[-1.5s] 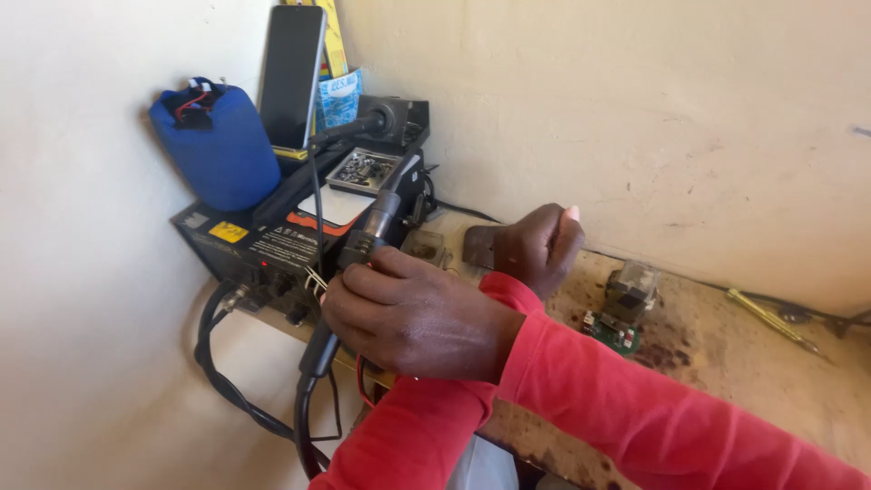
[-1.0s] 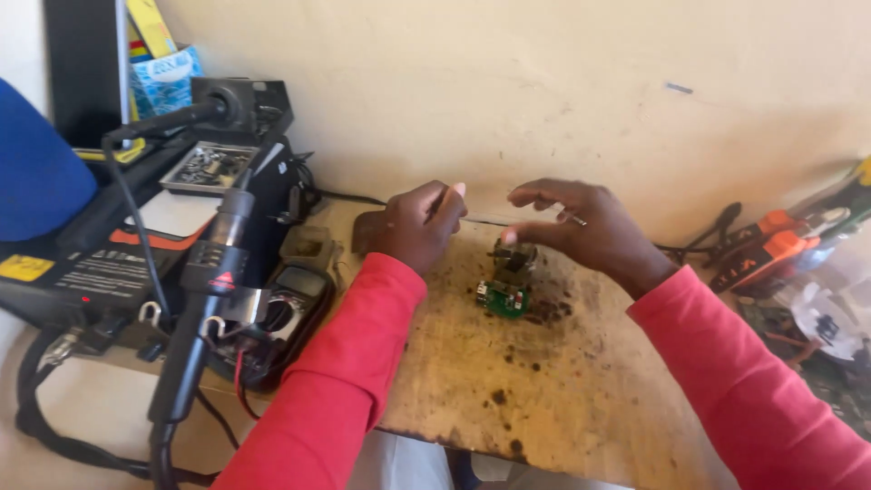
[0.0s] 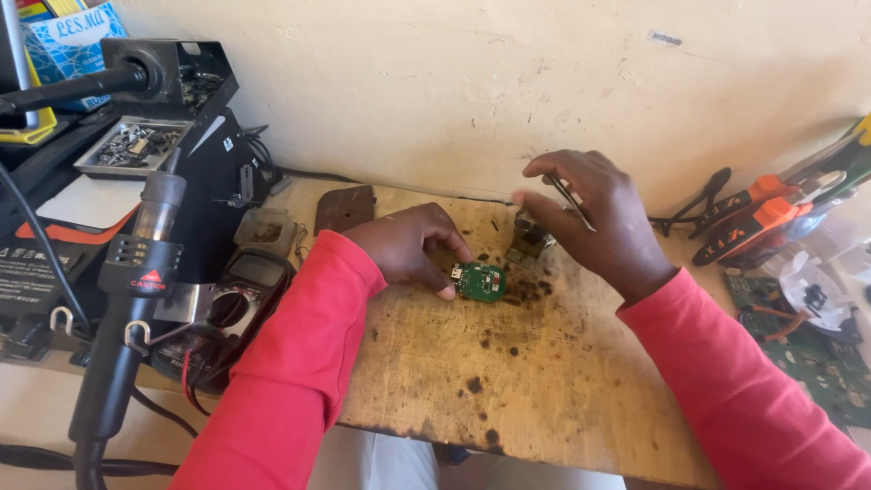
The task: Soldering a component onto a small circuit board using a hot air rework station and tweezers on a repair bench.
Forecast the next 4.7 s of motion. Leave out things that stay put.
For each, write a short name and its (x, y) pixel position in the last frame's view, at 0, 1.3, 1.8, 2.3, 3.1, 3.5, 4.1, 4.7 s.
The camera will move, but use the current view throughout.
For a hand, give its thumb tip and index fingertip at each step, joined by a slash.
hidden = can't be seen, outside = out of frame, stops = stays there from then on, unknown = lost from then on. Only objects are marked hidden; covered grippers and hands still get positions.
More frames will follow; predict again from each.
small green circuit board: (480, 282) (490, 249) (486, 255) (484, 255) (472, 240) (478, 238) stops
metal tweezers: (570, 201) (557, 215) (555, 221) (552, 219) (560, 212) (552, 220) stops
left hand: (452, 298)/(465, 262) (472, 226)/(501, 204) (469, 231)/(500, 211) (469, 232)/(498, 213) (460, 218)/(487, 202) (459, 219)/(487, 198) (461, 224)/(485, 195) (460, 231)/(483, 197)
right hand: (518, 197)/(525, 172) (501, 221)/(511, 207) (504, 231)/(514, 216) (500, 230)/(510, 216) (513, 213)/(516, 199) (496, 228)/(507, 215) (499, 232)/(513, 219) (497, 234)/(511, 222)

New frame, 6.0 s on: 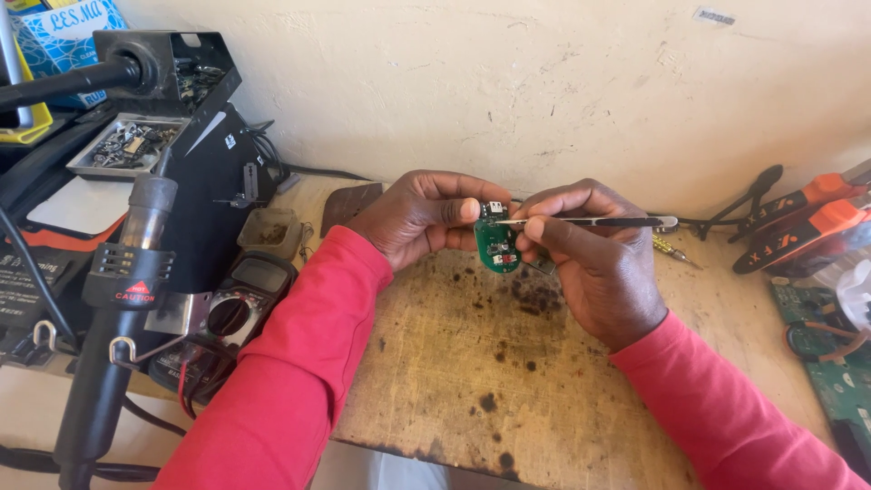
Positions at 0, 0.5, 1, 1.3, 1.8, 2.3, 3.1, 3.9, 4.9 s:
small green circuit board: (498, 240) (498, 241) (498, 242) (498, 240) (498, 240) (497, 240) (495, 241) (493, 241) (498, 222)
metal tweezers: (585, 222) (583, 224) (583, 225) (582, 224) (580, 225) (577, 227) (578, 227) (580, 227) (573, 236)
right hand: (525, 222)/(533, 211) (521, 227)/(531, 216) (518, 227)/(529, 215) (518, 230)/(528, 215) (517, 231)/(527, 213) (517, 237)/(527, 216) (520, 233)/(530, 215) (506, 229)/(521, 212) (516, 217)/(522, 208)

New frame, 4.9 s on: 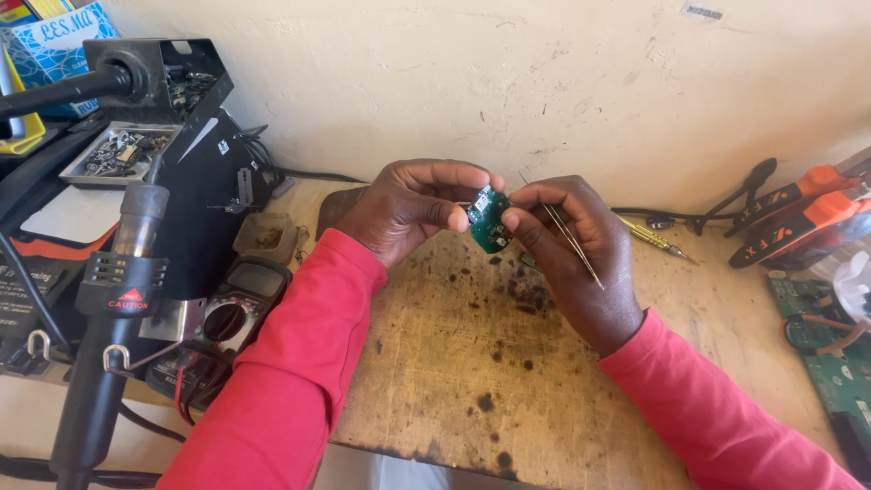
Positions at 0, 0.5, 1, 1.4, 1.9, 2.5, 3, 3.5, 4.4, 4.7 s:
right hand: (508, 215)/(513, 206) (496, 221)/(516, 207) (502, 224)/(518, 209) (508, 218)/(515, 208) (521, 207)/(516, 207) (517, 234)/(518, 204) (509, 235)/(517, 205) (510, 236)/(513, 205) (508, 229)/(509, 218) (509, 231)/(506, 223)

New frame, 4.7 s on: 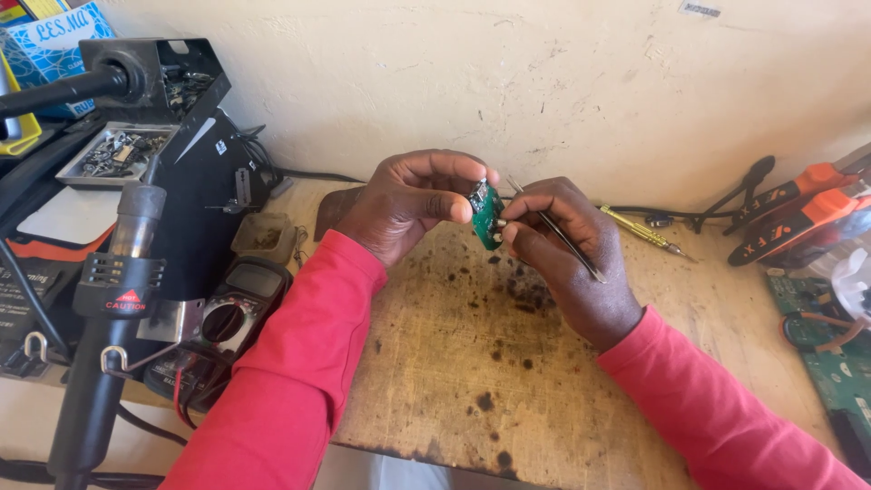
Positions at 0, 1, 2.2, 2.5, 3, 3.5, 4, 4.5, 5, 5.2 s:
small green circuit board: (486, 215) (485, 215) (482, 222) (487, 250) (474, 269) (477, 279) (489, 284) stops
metal tweezers: (555, 229) (560, 232) (564, 232) (570, 227) (585, 217) (573, 213) (578, 215) (553, 209) (545, 211) (545, 212)
small metal transformer block: hidden hidden hidden hidden (539, 248) (549, 225) (545, 224) (514, 227) (508, 228) (506, 229)
left hand: (471, 216)/(479, 178) (463, 212)/(478, 175) (457, 201)/(482, 177) (466, 233)/(494, 204) (457, 255)/(482, 226) (449, 270)/(476, 244) (463, 293)/(480, 260) stops
right hand: (508, 230)/(505, 222) (501, 234)/(505, 226) (514, 225)/(508, 219) (521, 213)/(513, 212) (536, 203)/(528, 201) (516, 230)/(524, 196) (526, 241)/(536, 193) (506, 247)/(509, 195) (501, 249)/(498, 196) (497, 249)/(497, 199)

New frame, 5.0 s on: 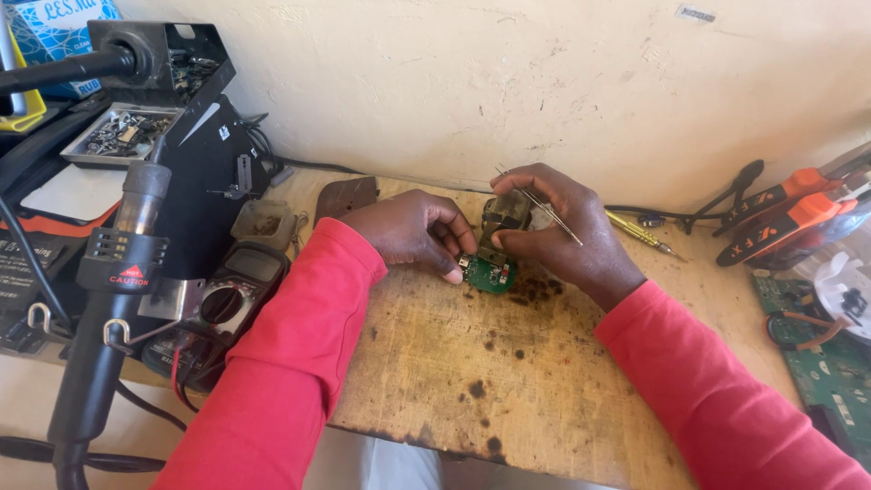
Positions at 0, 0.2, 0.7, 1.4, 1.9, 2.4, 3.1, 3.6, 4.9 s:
black hot air gun: (116, 290) (116, 290) (116, 290) (116, 290) (116, 290) (116, 290) (95, 294) (346, 45) (375, 135)
metal tweezers: (542, 206) (541, 206) (541, 207) (547, 207) (557, 205) hidden hidden (323, 151) (540, 256)
left hand: (460, 286)/(472, 248) (462, 287)/(472, 251) (462, 286)/(472, 249) (464, 290)/(472, 253) (464, 287)/(474, 250) (460, 238)/(468, 220) (462, 211)/(462, 211) (388, 119)/(386, 107) (330, 73)/(377, 113)
right hand: (497, 241)/(496, 189) (494, 242)/(495, 192) (491, 241)/(495, 184) (490, 253)/(502, 186) (496, 227)/(505, 181) (393, 216)/(385, 208) outside (213, 88)/(213, 41) (506, 268)/(508, 251)

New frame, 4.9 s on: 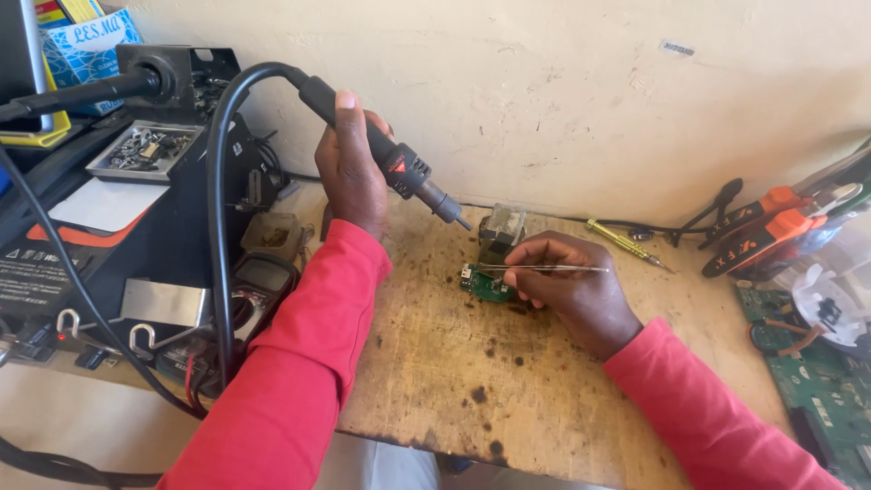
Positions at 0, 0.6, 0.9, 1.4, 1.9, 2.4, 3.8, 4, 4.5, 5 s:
black hot air gun: (382, 151) (405, 160) (379, 155) (381, 158) (408, 170) (418, 176) (430, 183) stops
left hand: (348, 95)/(389, 132) (386, 105)/(413, 145) (343, 109)/(383, 142) (351, 108)/(388, 152) (403, 117)/(425, 159) (419, 122)/(436, 163) (437, 134)/(445, 171) stops

